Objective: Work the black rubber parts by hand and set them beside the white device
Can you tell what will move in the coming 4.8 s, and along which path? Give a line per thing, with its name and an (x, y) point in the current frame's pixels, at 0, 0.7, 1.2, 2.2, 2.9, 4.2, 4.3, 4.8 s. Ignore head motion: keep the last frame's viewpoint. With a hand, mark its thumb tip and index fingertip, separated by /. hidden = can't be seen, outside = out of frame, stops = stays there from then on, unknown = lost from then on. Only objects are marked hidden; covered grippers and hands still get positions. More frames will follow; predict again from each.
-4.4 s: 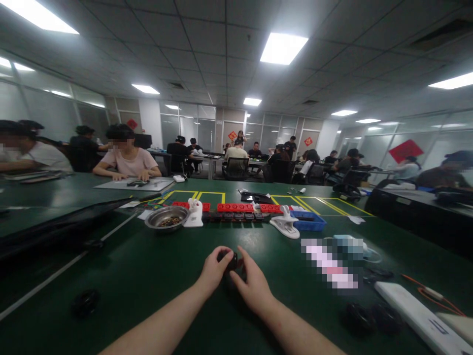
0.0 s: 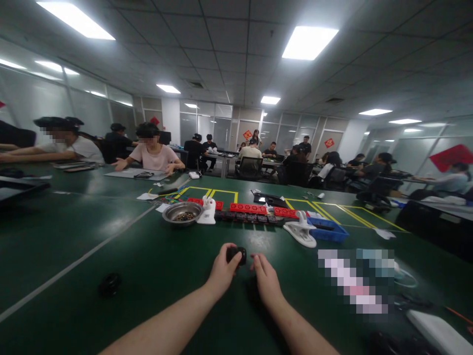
left hand: (240, 253)/(237, 248) (242, 257)/(240, 251) (241, 251)/(239, 252) (244, 259)/(243, 252) (248, 261)/(241, 250) (244, 253)/(240, 250) (246, 256)/(240, 251) (242, 250)/(238, 251)
right hand: (255, 257)/(250, 257) (251, 257)/(248, 267) (245, 268)/(247, 250) (252, 257)/(250, 273) (251, 258)/(251, 269) (250, 261)/(255, 248) (255, 255)/(253, 261) (246, 269)/(245, 248)

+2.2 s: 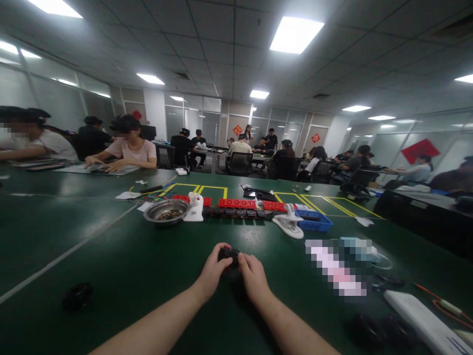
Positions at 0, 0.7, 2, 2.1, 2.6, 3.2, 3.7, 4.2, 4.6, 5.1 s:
left hand: (231, 256)/(230, 249) (235, 257)/(229, 247) (232, 249)/(227, 246) (233, 252)/(228, 247) (229, 246)/(225, 248) (233, 253)/(229, 249) (234, 257)/(229, 248) (228, 247)/(227, 248) (231, 255)/(229, 249) (231, 252)/(228, 247)
right hand: (239, 253)/(237, 270) (239, 254)/(239, 265) (237, 257)/(242, 243) (243, 251)/(241, 256) (233, 266)/(232, 245) (238, 255)/(238, 261) (244, 251)/(241, 263) (232, 262)/(231, 248) (237, 256)/(236, 270) (240, 252)/(238, 263)

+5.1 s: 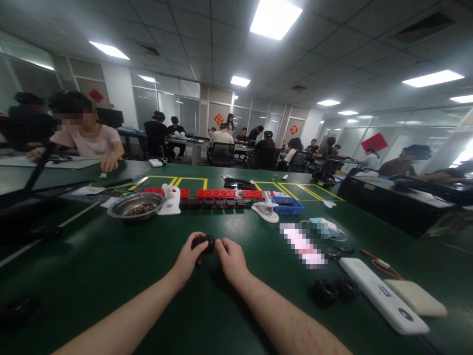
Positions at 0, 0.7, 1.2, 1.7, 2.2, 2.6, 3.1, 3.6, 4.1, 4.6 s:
left hand: (207, 241)/(204, 237) (210, 245)/(206, 237) (212, 246)/(206, 236) (211, 240)/(207, 239) (216, 246)/(212, 236) (207, 238)/(206, 236) (206, 237)/(207, 236) (209, 248)/(209, 239) (207, 237)/(206, 239) (209, 242)/(207, 235)
right hand: (216, 241)/(215, 251) (214, 244)/(215, 253) (218, 241)/(215, 252) (210, 256)/(210, 233) (215, 245)/(217, 243) (215, 246)/(221, 229) (209, 253)/(211, 236) (216, 242)/(218, 255) (205, 259)/(208, 236) (211, 248)/(213, 246)

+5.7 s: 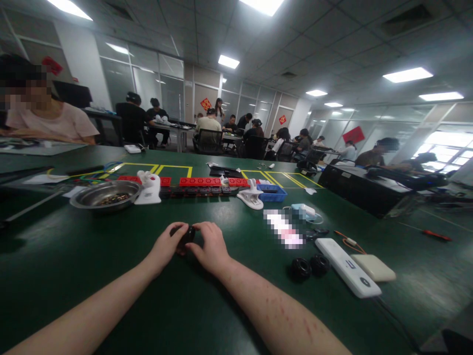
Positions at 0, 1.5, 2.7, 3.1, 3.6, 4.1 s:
left hand: (189, 225)/(187, 226) (188, 224)/(188, 225) (184, 226)/(185, 224) (185, 227)/(186, 222) (183, 227)/(183, 222) (179, 223)/(183, 221)
right hand: (187, 246)/(192, 229) (189, 243)/(194, 231) (191, 237)/(197, 222) (191, 237)/(192, 231) (196, 231)/(197, 224) (188, 241)/(189, 224)

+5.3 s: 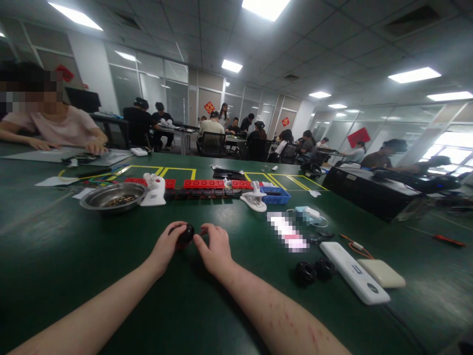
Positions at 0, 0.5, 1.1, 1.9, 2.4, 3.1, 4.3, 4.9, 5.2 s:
black rubber ring part: (186, 234) (190, 237) (187, 238) (187, 237) (188, 239) (189, 237) (188, 237) (184, 242) (187, 244)
left hand: (187, 225)/(187, 224) (190, 226)/(191, 225) (193, 233)/(191, 223) (190, 232)/(190, 223) (191, 226)/(192, 228) (192, 228)/(191, 228) (192, 233)/(191, 229) (187, 233)/(187, 233) (194, 240)/(193, 235)
right hand: (197, 236)/(201, 229) (193, 243)/(195, 232) (198, 234)/(199, 246) (195, 236)/(200, 248) (185, 251)/(198, 232) (191, 247)/(195, 227) (200, 233)/(202, 244) (194, 245)/(200, 237) (198, 237)/(199, 253)

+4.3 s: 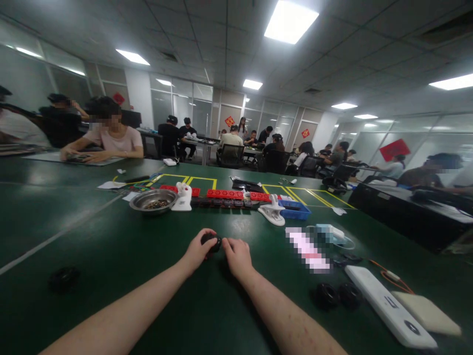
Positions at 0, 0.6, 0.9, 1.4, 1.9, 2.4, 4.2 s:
black rubber ring part: (212, 243) (209, 246) (212, 249) (213, 248) (213, 250) (211, 246) (213, 254)
left hand: (216, 239)/(215, 235) (212, 239)/(211, 239) (218, 245)/(216, 241) (215, 239)/(214, 240) (218, 248)/(217, 240) (213, 239)/(213, 238) (221, 257)/(217, 249)
right hand: (223, 240)/(224, 251) (218, 250)/(223, 244) (222, 243)/(221, 258) (219, 253)/(222, 247) (222, 246)/(220, 260) (221, 245)/(222, 252) unknown

